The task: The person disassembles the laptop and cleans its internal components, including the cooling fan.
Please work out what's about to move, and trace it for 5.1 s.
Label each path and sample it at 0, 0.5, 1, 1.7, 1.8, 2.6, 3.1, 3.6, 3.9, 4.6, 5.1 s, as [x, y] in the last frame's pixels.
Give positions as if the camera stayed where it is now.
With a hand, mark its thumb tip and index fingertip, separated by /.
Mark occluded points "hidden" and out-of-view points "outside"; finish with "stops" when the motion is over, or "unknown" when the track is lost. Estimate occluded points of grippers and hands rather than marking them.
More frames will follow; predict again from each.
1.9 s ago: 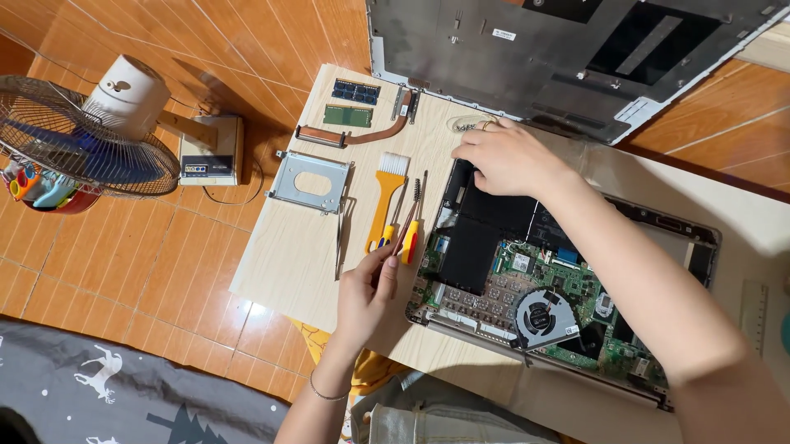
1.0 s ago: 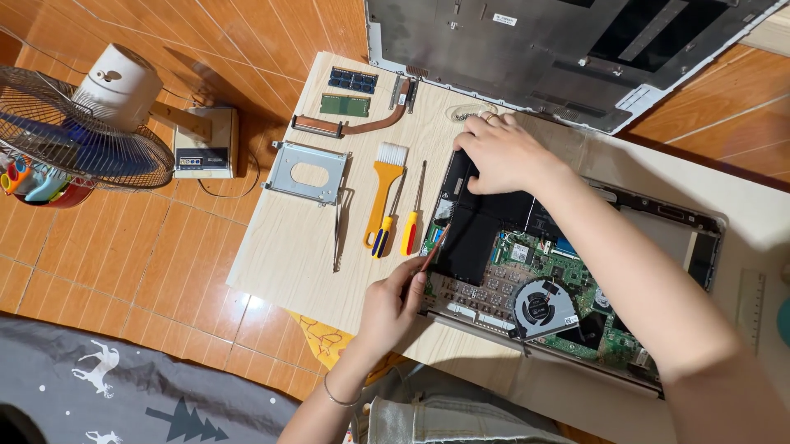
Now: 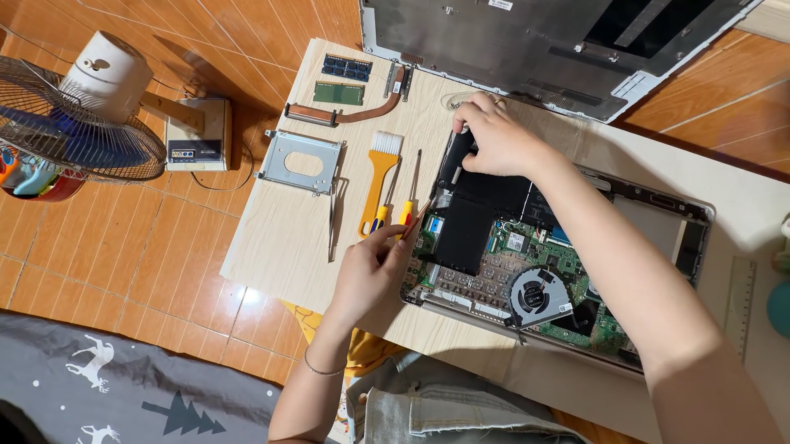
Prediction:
thin rose-gold spoolie brush: [411, 227] [409, 225] [404, 231] [396, 222] [386, 206] [412, 121] [423, 116] [424, 120] [425, 119] [419, 116] [407, 123]
left hand: [403, 244]/[404, 231] [402, 243]/[403, 229] [394, 246]/[398, 232] [388, 239]/[392, 225] [377, 219]/[381, 206] [413, 124]/[421, 119] [427, 126]/[436, 123] [431, 130]/[440, 125] [428, 128]/[437, 123] [418, 120]/[425, 115] [400, 128]/[406, 119]
right hand: [470, 165]/[460, 131] [456, 157]/[450, 139] [446, 147]/[449, 145] [470, 125]/[458, 119] [472, 128]/[459, 125] [484, 126]/[469, 117] [488, 122]/[473, 115] [488, 121]/[474, 115] [489, 122]/[472, 115] [489, 123]/[475, 118] [490, 132]/[473, 121]

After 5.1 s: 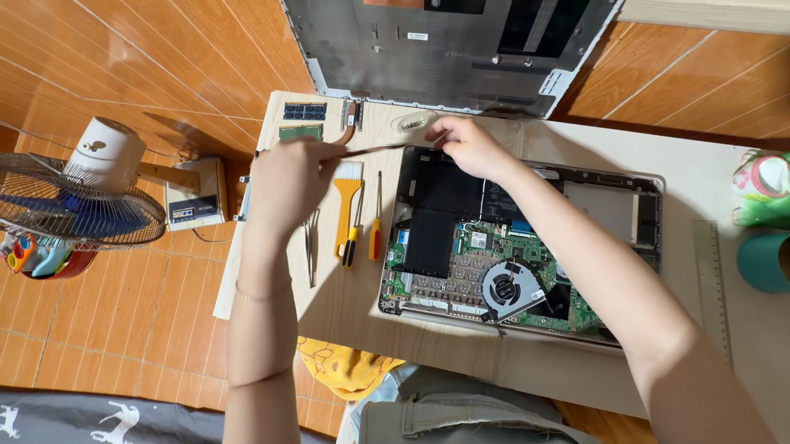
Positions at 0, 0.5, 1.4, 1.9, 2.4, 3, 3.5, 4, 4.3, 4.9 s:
thin rose-gold spoolie brush: [349, 153] [376, 166] [390, 166] [422, 156] [486, 154] [496, 154] [494, 155] [538, 160] [558, 163] [618, 173]
left hand: [343, 159]/[348, 149] [374, 170]/[380, 164] [392, 168]/[396, 163] [416, 158]/[422, 155] [484, 153]/[484, 153] [489, 155]/[495, 153] [483, 150]/[492, 150] [517, 153]/[528, 160] [544, 154]/[545, 158] [601, 167]/[596, 172]
right hand: [444, 145]/[427, 138] [484, 167]/[468, 155] [537, 176]/[529, 162] [658, 202]/[658, 191] [658, 206]/[661, 190] [655, 211]/[658, 197] [654, 212]/[656, 197] [662, 212]/[665, 199] [662, 212]/[665, 197] [676, 212]/[675, 194]

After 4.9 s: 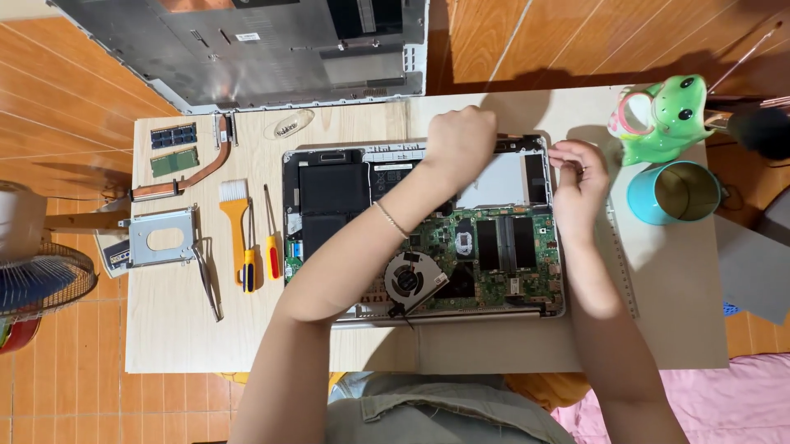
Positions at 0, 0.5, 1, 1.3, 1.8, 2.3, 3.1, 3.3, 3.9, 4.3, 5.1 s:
thin rose-gold spoolie brush: [497, 136] [497, 166] [503, 171] [529, 207] [585, 246] [560, 234] [562, 223] [553, 210] [555, 200] [554, 199] [567, 249]
left hand: [480, 133]/[479, 138] [483, 165]/[478, 170] [484, 183]/[484, 183] [509, 231]/[513, 213] [489, 349]/[509, 327] [465, 354]/[481, 330] [465, 350]/[474, 328] stops
right hand: [566, 163]/[560, 145] [569, 157]/[565, 145] [569, 156]/[561, 149] [563, 192]/[555, 193] [575, 234]/[575, 216] [544, 213]/[544, 188] [546, 206]/[541, 185] [538, 189]/[535, 171] [543, 182]/[542, 160] [542, 183]/[537, 162] [548, 229]/[541, 208]

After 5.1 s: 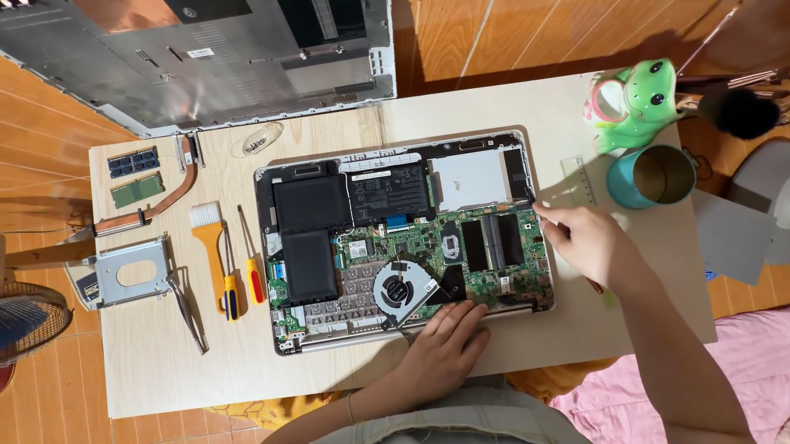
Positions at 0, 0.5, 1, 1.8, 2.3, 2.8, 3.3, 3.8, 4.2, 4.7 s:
thin rose-gold spoolie brush: [564, 242] [567, 237] [565, 260] [566, 290] [393, 314] [241, 420] [249, 272] [236, 240] stops
left hand: [472, 351]/[481, 330] [473, 350]/[481, 329] [473, 350]/[481, 328] [483, 363]/[493, 344] [382, 365]/[379, 327] [266, 416]/[268, 373] [269, 304]/[241, 277] [247, 284]/[226, 262] [248, 284]/[236, 266] [248, 286]/[238, 270]
right hand: [543, 224]/[535, 203] [545, 215]/[538, 199] [547, 243]/[541, 221] [559, 286]/[588, 230] [404, 324]/[405, 272] [355, 345]/[344, 331] [379, 350]/[368, 335] [596, 199]/[609, 197] [715, 113]/[750, 78] [743, 125]/[755, 104]

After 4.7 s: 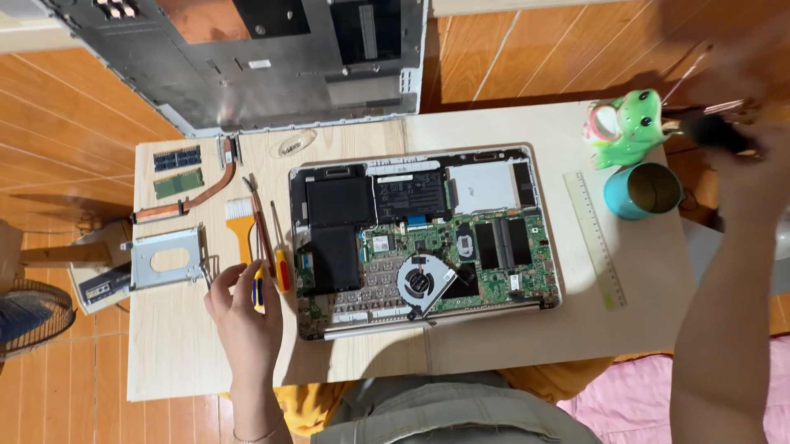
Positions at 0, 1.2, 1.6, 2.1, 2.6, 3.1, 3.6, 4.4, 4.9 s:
makeup brush with maroon handle: [728, 139] [311, 272] [308, 276] [303, 277] [298, 215] [316, 176] [286, 163] [282, 207] [402, 257]
left hand: [268, 280]/[260, 265] [332, 263]/[317, 263] [324, 267]/[310, 277] [320, 283]/[304, 288] [316, 208]/[305, 222] [336, 174]/[323, 189] [301, 159]/[288, 169] [298, 214]/[281, 231] [406, 267]/[389, 243]
right hand: [718, 153]/[728, 136] [406, 284]/[401, 272] [374, 316]/[360, 304] [375, 314]/[364, 299] [371, 315]/[362, 300] [372, 317]/[360, 303] [377, 317]/[362, 302] [371, 330]/[365, 299] [397, 263]/[398, 234]

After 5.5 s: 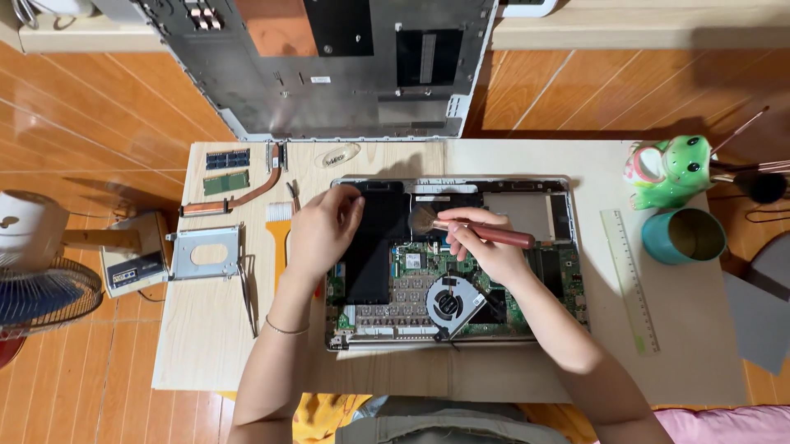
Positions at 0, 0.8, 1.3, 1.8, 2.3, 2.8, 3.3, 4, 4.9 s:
makeup brush with maroon handle: [473, 229] [488, 206] [452, 178] [551, 149] [502, 171] [531, 182] [595, 194] [621, 207] [602, 229]
right hand: [453, 228]/[441, 217] [466, 196]/[457, 200] [435, 179]/[434, 181] [522, 150]/[522, 154] [492, 177]/[492, 180] [511, 190]/[503, 183] [565, 203]/[562, 195] [601, 219]/[596, 214] [584, 242]/[578, 238]

